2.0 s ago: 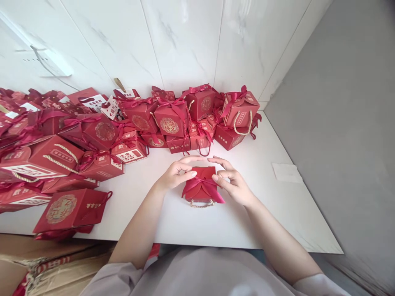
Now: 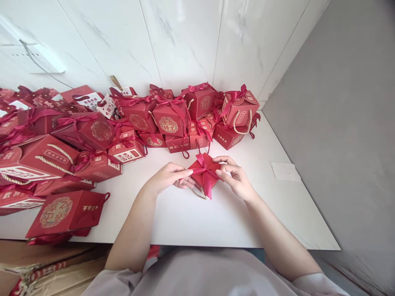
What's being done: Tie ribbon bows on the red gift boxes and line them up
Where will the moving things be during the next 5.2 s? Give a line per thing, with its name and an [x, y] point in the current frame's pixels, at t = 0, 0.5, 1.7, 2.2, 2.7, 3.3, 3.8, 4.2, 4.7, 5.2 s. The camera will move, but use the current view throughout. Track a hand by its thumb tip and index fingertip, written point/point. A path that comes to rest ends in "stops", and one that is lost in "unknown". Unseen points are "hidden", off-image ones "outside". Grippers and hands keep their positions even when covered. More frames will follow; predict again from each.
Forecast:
red gift box with ribbon bow and rope handles: [204, 173] [207, 176] [203, 174] [197, 161] [198, 162] [208, 163] [203, 167] stops
left hand: [194, 170]/[181, 183] [196, 179]/[182, 189] [204, 193]/[206, 164] [195, 170]/[185, 144] [192, 161]/[188, 147] [181, 171]/[192, 150] [195, 161]/[190, 168] [198, 163]/[189, 147] [200, 163]/[193, 147] [190, 156]/[193, 147]
right hand: [217, 171]/[223, 182] [218, 168]/[228, 178] [219, 176]/[217, 160] [216, 172]/[216, 177] [223, 167]/[216, 154] [216, 165]/[218, 152] [212, 170]/[217, 153] [212, 169]/[217, 153] [211, 171]/[216, 154] [212, 171]/[213, 155]

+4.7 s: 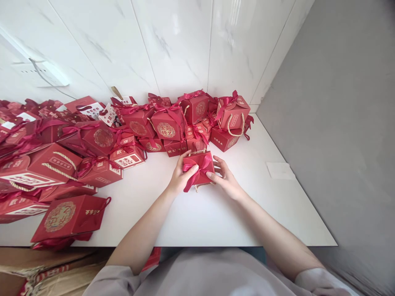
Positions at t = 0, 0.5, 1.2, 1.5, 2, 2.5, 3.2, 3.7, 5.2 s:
red gift box with ribbon bow and rope handles: [199, 169] [199, 168] [202, 159] [195, 156] [197, 161] [204, 159] [204, 164] [201, 163] [194, 163]
left hand: [197, 165]/[191, 150] [187, 159]/[190, 151] [193, 163]/[195, 152] [183, 157]/[189, 152] [181, 155]/[189, 157] [184, 157]/[193, 149] [195, 172]/[202, 161] [189, 170]/[200, 162] [181, 157]/[196, 157]
right hand: [208, 172]/[213, 156] [209, 172]/[210, 157] [215, 168]/[213, 154] [213, 171]/[213, 154] [217, 167]/[220, 150] [212, 169]/[210, 158] [215, 166]/[215, 148] [209, 174]/[216, 149] [208, 179]/[211, 157]

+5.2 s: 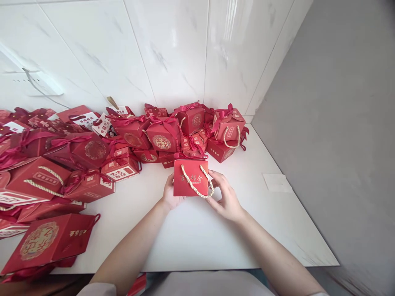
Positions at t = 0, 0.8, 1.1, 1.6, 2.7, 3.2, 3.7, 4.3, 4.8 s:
red gift box with ribbon bow and rope handles: [191, 177] [192, 174] [196, 174] [199, 171] [203, 169] [180, 167] [177, 162] [196, 168] [198, 176]
left hand: [177, 171]/[194, 170] [180, 173]/[191, 172] [178, 172]/[188, 170] [172, 169]/[188, 165] [186, 182]/[192, 167] [172, 170]/[188, 168] [171, 169]/[190, 168] [180, 177]/[183, 173] [183, 175]/[181, 160]
right hand: [206, 195]/[209, 172] [208, 193]/[209, 172] [204, 193]/[213, 167] [209, 186]/[217, 162] [219, 174]/[217, 161] [232, 175]/[215, 165] [231, 173]/[217, 168] [222, 171]/[215, 164] [218, 176]/[217, 167]

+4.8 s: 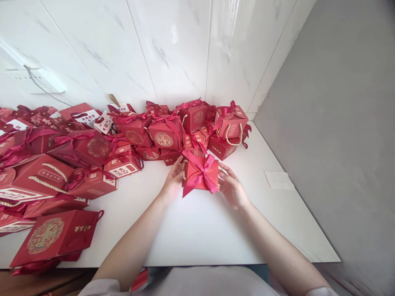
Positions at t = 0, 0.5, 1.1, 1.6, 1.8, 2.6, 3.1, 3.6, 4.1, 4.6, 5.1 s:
red gift box with ribbon bow and rope handles: [201, 173] [200, 175] [202, 171] [204, 170] [207, 170] [211, 168] [208, 170] [201, 175] [202, 176] stops
left hand: [185, 172]/[183, 157] [194, 192]/[196, 177] [189, 184]/[196, 174] [198, 183]/[193, 161] [198, 183]/[193, 161] [186, 172]/[184, 181] [183, 170]/[186, 169] [195, 179]/[190, 164] [193, 177]/[190, 165] [191, 177]/[186, 181] [199, 190]/[200, 190]
right hand: [220, 173]/[220, 164] [223, 170]/[220, 165] [219, 171]/[213, 168] [219, 170]/[209, 168] [219, 171]/[211, 168] [222, 169]/[218, 166] [218, 171]/[215, 164] [209, 178]/[217, 163] [211, 178]/[215, 162] [216, 172]/[214, 164] unknown

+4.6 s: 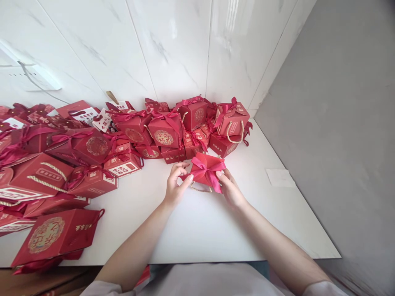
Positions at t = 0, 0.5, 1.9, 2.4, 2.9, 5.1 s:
red gift box with ribbon bow and rope handles: [206, 171] [205, 173] [195, 175] [160, 199] [174, 204] [156, 167]
left hand: [191, 175]/[186, 179] [200, 188]/[201, 188] [173, 169]/[182, 159] [139, 177]/[137, 170] [178, 224]/[164, 173] [162, 178]/[135, 165]

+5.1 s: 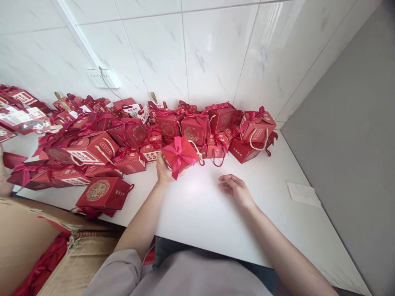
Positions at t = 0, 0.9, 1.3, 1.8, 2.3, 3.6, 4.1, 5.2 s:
red gift box with ribbon bow and rope handles: [180, 156] [231, 163] [216, 180] [217, 182] [217, 181] [218, 184] [215, 186] [212, 186]
left hand: [185, 166]/[164, 151] [211, 174]/[211, 164] [205, 171]/[206, 159] [209, 183]/[205, 179] [207, 172]/[201, 182] [208, 174]/[200, 182] [207, 172]/[198, 180] [207, 175]/[197, 178]
right hand: [225, 176]/[223, 180] [239, 169]/[240, 157] [227, 177]/[220, 171] [233, 181]/[240, 190] [233, 183]/[239, 193] [235, 183]/[240, 193] [239, 182]/[240, 192] [231, 195]/[234, 207]

